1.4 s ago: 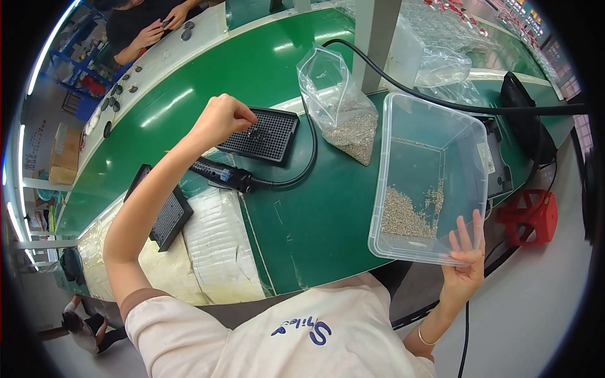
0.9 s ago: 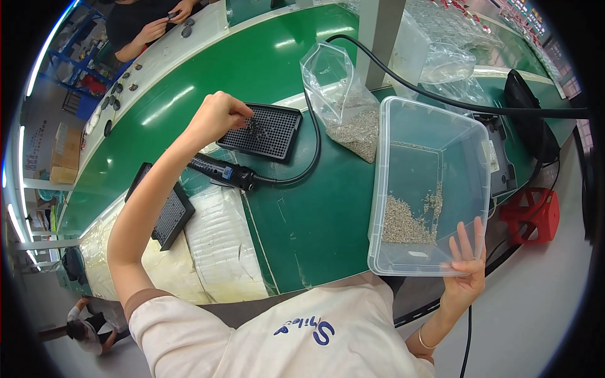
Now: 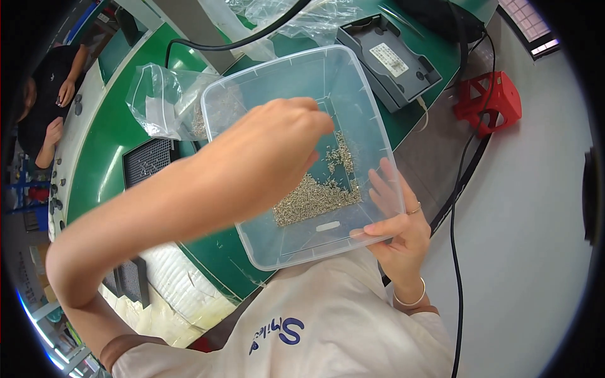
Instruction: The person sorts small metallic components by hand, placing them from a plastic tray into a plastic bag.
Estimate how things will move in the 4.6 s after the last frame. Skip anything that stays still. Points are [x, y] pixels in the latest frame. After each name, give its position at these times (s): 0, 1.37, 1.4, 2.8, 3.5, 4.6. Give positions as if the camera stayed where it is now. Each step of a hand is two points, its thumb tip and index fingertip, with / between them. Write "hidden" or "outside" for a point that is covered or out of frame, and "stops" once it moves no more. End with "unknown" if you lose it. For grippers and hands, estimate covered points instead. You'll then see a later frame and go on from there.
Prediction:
clear plastic bin: [304, 159] [301, 155] [301, 155] [305, 157] hidden [331, 146]
handful of small screws: hidden hidden hidden [328, 131] [331, 147] hidden
left hand: [300, 153]/[321, 132] [338, 172]/[336, 152] [339, 170]/[336, 152] [315, 124]/[340, 123] [311, 142]/[343, 139] [227, 139]/[262, 129]

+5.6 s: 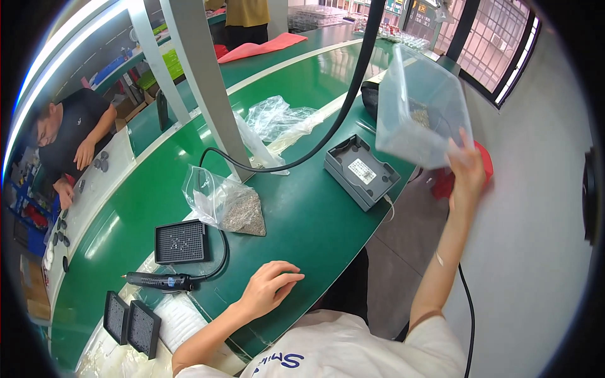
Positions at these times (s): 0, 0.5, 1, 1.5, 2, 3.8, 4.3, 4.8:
clear plastic bin: [423, 109] [337, 102] [349, 95] [356, 104] stops
bunch of empty clear plastic bags: [279, 120] [279, 120] [279, 120] [279, 120] [279, 120] [465, 132] [326, 158] [288, 139]
left hand: [294, 284]/[301, 276] [294, 282]/[302, 277] [295, 283]/[302, 277] [298, 284]/[303, 279] [299, 283]/[304, 278] [389, 297]/[396, 286] [315, 183]/[295, 160] [309, 180]/[290, 159]
right hand: [449, 152]/[456, 152] [367, 105]/[373, 106] [375, 107]/[379, 101] [394, 112]/[390, 99] [275, 106]/[277, 79] [491, 158]/[487, 157] [351, 202]/[354, 205] [315, 184]/[325, 169]

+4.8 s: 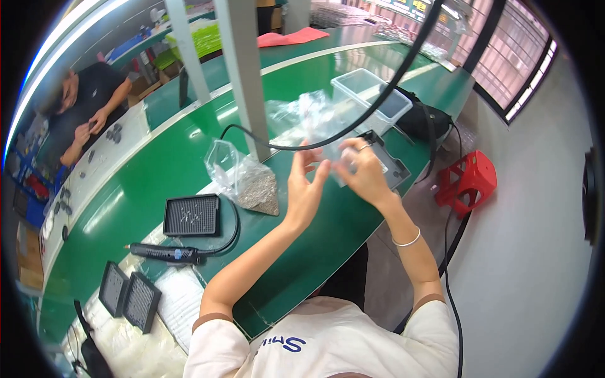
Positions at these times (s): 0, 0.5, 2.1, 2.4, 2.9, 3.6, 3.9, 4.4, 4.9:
zip bag of screws: [244, 180] [252, 188] [293, 176] [265, 187] stops
black perforated tray with a few loose screws: [192, 215] [192, 215] [192, 215] [192, 215] [191, 218] [194, 224] [206, 231] [308, 250] [409, 110]
black perforated screw tray: [141, 301] [141, 301] [134, 295] [111, 287] stops
bunch of empty clear plastic bags: [312, 123] [343, 147] [346, 166] stops
left hand: [328, 163]/[311, 143] [229, 176]/[219, 159] [152, 316]/[118, 280] [119, 310]/[92, 275] [119, 309]/[97, 266] [120, 309]/[95, 267] [119, 310]/[94, 268] [133, 277]/[119, 235] [262, 308]/[269, 285]
right hand: [332, 169]/[342, 156] [373, 140]/[381, 120] [325, 174]/[332, 172] [246, 236]/[237, 216] [215, 235]/[196, 190] [226, 245]/[202, 194] [240, 253]/[215, 201] [336, 280]/[331, 223] [415, 136]/[433, 103]

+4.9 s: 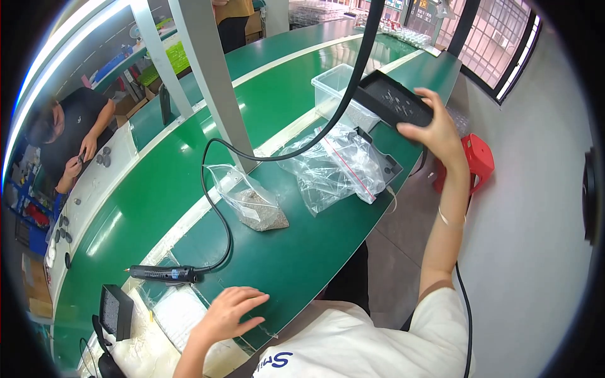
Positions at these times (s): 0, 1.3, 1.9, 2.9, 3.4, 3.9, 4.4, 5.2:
zip bag of screws: [250, 200] [250, 200] [250, 200] [250, 200] [250, 200] [250, 200] [261, 215] [266, 231]
black perforated tray with a few loose screws: [393, 102] [355, 101] [355, 101] [355, 101] [355, 101] [355, 101] [355, 101] hidden
bunch of empty clear plastic bags: [336, 167] [336, 167] [338, 190] [412, 58] [405, 76] [410, 65] [411, 84] [314, 178]
left hand: [262, 319]/[266, 297] [281, 310]/[281, 289] [303, 228]/[313, 203] [320, 262]/[327, 236] [320, 261]/[324, 234] [250, 204]/[266, 175] [264, 200]/[249, 193] [271, 218]/[266, 214]
right hand: [401, 129]/[417, 92] [338, 149]/[355, 136] [363, 173]/[354, 145] [423, 57]/[440, 55] [414, 64]/[434, 66] [425, 57]/[428, 49] [426, 105]/[416, 91] [287, 218]/[290, 208]

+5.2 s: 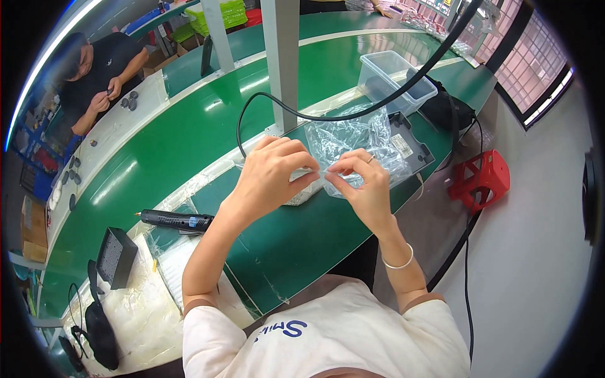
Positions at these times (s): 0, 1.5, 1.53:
zip bag of screws: [304, 187] [290, 177] [290, 177]
left hand: [314, 174]/[310, 169] [251, 155]/[249, 153] [251, 156]/[249, 153]
right hand: [329, 177]/[334, 168] [345, 171]/[351, 170] [344, 172]/[351, 170]

